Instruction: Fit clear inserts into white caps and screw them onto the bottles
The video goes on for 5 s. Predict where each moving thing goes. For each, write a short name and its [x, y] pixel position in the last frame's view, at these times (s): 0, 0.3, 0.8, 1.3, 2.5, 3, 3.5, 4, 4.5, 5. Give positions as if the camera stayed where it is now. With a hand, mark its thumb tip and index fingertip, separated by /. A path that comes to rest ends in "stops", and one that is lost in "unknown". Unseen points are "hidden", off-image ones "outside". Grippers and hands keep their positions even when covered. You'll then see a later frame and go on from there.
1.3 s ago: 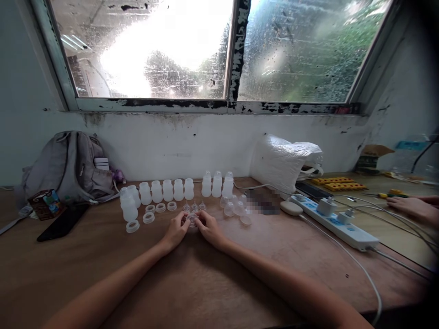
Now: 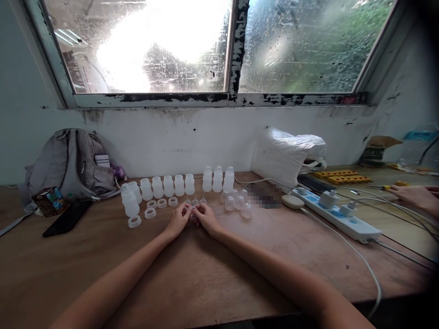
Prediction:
left hand: [192, 209]/[192, 211] [192, 212]/[192, 206] [192, 214]/[194, 207] [192, 213]/[194, 205] [194, 218]/[197, 211] [193, 216]/[197, 209] [190, 212]/[191, 207] [192, 213]/[193, 208] [189, 207]/[193, 205] [186, 205]/[190, 205]

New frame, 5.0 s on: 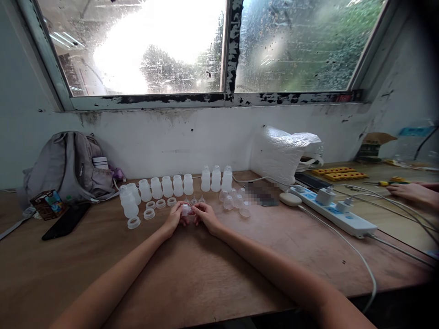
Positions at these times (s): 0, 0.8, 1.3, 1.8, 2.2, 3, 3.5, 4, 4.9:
white screw ring cap: [185, 210] [194, 211] [192, 213] [206, 196] [209, 192] [201, 198] stops
clear nipple insert: [190, 210] [197, 208] [195, 209] [210, 195] [213, 189] [201, 193] [201, 194] [202, 197] [204, 191]
frosted baby bottle: [188, 185] [188, 185] [190, 186] [192, 192] [198, 210] [202, 212] [202, 212] [203, 213] [205, 216]
left hand: [185, 205]/[188, 205] [188, 199]/[193, 206] [193, 177]/[192, 178] [191, 180]/[191, 180] [198, 205]/[200, 202] [209, 219]/[201, 208] [210, 219]/[203, 210] [210, 219]/[203, 209] [214, 216]/[213, 217]
right hand: [193, 206]/[193, 209] [202, 201]/[202, 209] [198, 203]/[201, 213] [216, 190]/[212, 198] [216, 184]/[217, 190] [201, 189]/[199, 193] [201, 192]/[201, 194] [199, 194]/[201, 193] [197, 194]/[197, 196]

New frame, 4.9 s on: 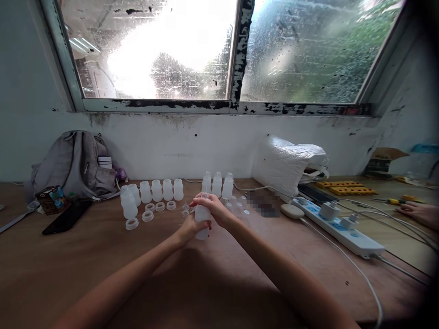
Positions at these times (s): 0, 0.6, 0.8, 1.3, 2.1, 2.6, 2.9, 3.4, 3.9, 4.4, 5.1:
white screw ring cap: [202, 205] [203, 203] [195, 202] [197, 206] [199, 207] [203, 209] [206, 210] [206, 208] [203, 210] [198, 210] [191, 205]
clear nipple insert: [203, 197] [204, 198] [195, 195] [198, 199] [200, 201] [204, 203] [208, 203] [208, 202] [205, 204] [199, 203] [191, 198]
frosted baby bottle: [202, 222] [200, 217] [194, 219] [196, 222] [197, 224] [199, 225] [201, 225] [201, 224] [198, 226] [194, 226] [192, 222]
clear dome cover: [244, 220] [244, 220] [244, 220] [240, 222] [215, 195] [205, 194] [209, 201] [207, 202] [204, 205] [198, 204] [191, 199]
left hand: [211, 223]/[210, 224] [208, 224]/[205, 218] [204, 218]/[201, 220] [205, 222]/[201, 223] [207, 224]/[203, 224] [209, 228]/[205, 222] [210, 231]/[206, 223] [209, 229]/[206, 222] [207, 230]/[202, 226] [204, 228]/[199, 226] [201, 221]/[198, 222]
right hand: [196, 200]/[195, 201] [198, 195]/[196, 196] [218, 191]/[222, 191] [237, 223]/[243, 218] [221, 192]/[222, 192] [214, 188]/[209, 187] [212, 191]/[207, 192] [209, 198]/[205, 198] [206, 201]/[206, 202] [198, 201]/[199, 201] [189, 197]/[190, 198]

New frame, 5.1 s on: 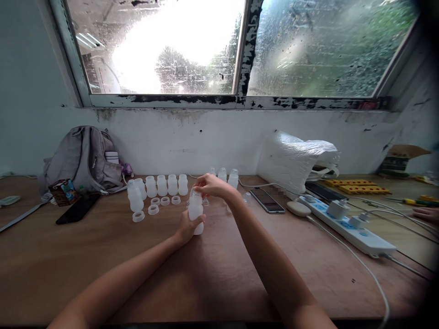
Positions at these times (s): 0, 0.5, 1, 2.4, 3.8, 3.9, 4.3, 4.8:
white screw ring cap: [195, 199] [187, 196] [191, 175] [201, 174] stops
clear nipple insert: [196, 193] [195, 180] [193, 168] [201, 169] stops
frosted baby bottle: [196, 216] [191, 212] [188, 185] [200, 183] stops
clear dome cover: [196, 193] [187, 190] [192, 168] [201, 170] stops
white screw ring cap: [176, 200] [176, 200] [172, 198] hidden [188, 216] [190, 216] [189, 211] [193, 207]
left hand: [205, 215]/[202, 216] [199, 208]/[198, 210] [176, 196]/[172, 189] [185, 206]/[183, 205] [195, 220]/[194, 215] [191, 210]/[192, 212] [188, 202]/[189, 205] [191, 210]/[192, 205]
right hand: [194, 191]/[195, 192] [181, 190]/[184, 186] [188, 169]/[192, 162] [195, 207]/[198, 200] [202, 208]/[197, 206] [201, 212]/[194, 208] [193, 209]/[192, 208] [196, 208]/[196, 207]

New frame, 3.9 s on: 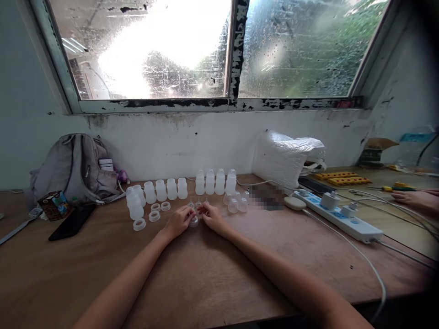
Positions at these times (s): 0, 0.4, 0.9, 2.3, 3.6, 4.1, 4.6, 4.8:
white screw ring cap: [194, 220] [193, 215] [196, 211] [196, 211] [197, 210] [202, 214] [197, 212] [197, 212]
left hand: [195, 214]/[195, 216] [191, 206]/[192, 209] [194, 213]/[194, 208] [194, 210]/[196, 206] [197, 212]/[198, 212] [199, 217]/[201, 212] [195, 215]/[195, 212] [196, 215]/[196, 211]

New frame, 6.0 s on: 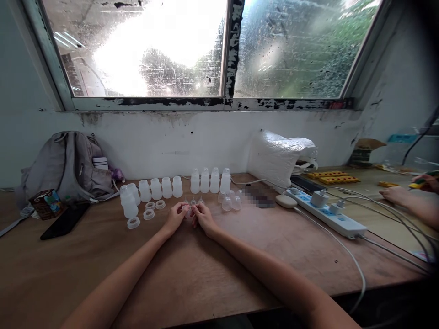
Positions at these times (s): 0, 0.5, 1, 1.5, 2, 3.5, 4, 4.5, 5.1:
white screw ring cap: [187, 210] [195, 208] [195, 207] [195, 206] [198, 212] [195, 214] [196, 216] [201, 214] [207, 215]
clear nipple insert: [190, 210] [199, 206] [199, 206] [200, 206] [200, 209] [200, 213] [202, 214] [206, 213] [210, 209]
frosted baby bottle: [177, 187] [178, 187] [179, 188] [178, 198] [189, 216] [181, 220] [182, 220] [189, 222] [197, 233]
left hand: [188, 206]/[190, 207] [181, 184]/[179, 180] [182, 181]/[178, 181] [176, 192]/[176, 190] [197, 225]/[184, 201] [182, 226]/[181, 212] [184, 227]/[183, 213] [193, 228]/[191, 214] [200, 229]/[208, 235]
right hand: [192, 206]/[193, 210] [202, 202]/[202, 207] [202, 202]/[202, 207] [203, 201]/[202, 204] [202, 200]/[201, 205] [203, 210]/[202, 210] [204, 207]/[205, 218] [202, 209]/[200, 212] [204, 207]/[202, 212]

